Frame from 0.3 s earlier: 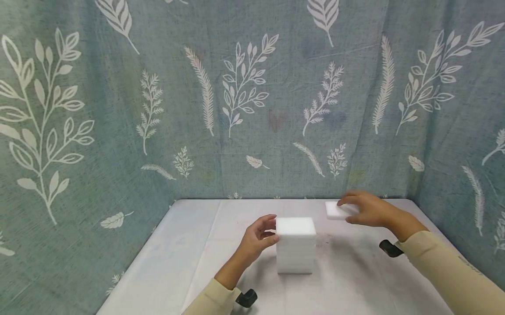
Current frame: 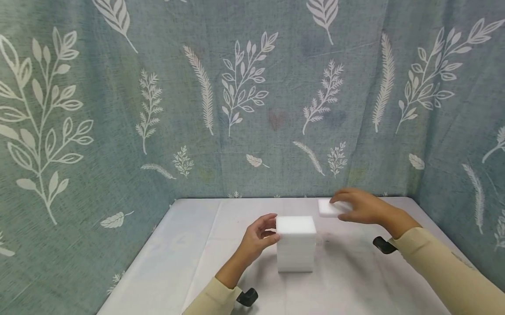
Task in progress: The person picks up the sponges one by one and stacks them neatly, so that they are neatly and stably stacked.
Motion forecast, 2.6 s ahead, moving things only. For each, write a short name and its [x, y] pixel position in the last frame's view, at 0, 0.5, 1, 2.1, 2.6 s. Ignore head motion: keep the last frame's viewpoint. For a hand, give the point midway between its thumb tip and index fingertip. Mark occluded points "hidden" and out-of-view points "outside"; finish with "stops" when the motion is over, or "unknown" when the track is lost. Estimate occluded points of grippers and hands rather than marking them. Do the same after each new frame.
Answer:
white rectangular sponge: [335, 207] [326, 207] [315, 208] [296, 220] [295, 221]
right hand: [324, 210] [315, 210] [304, 212] [287, 222] [285, 223]

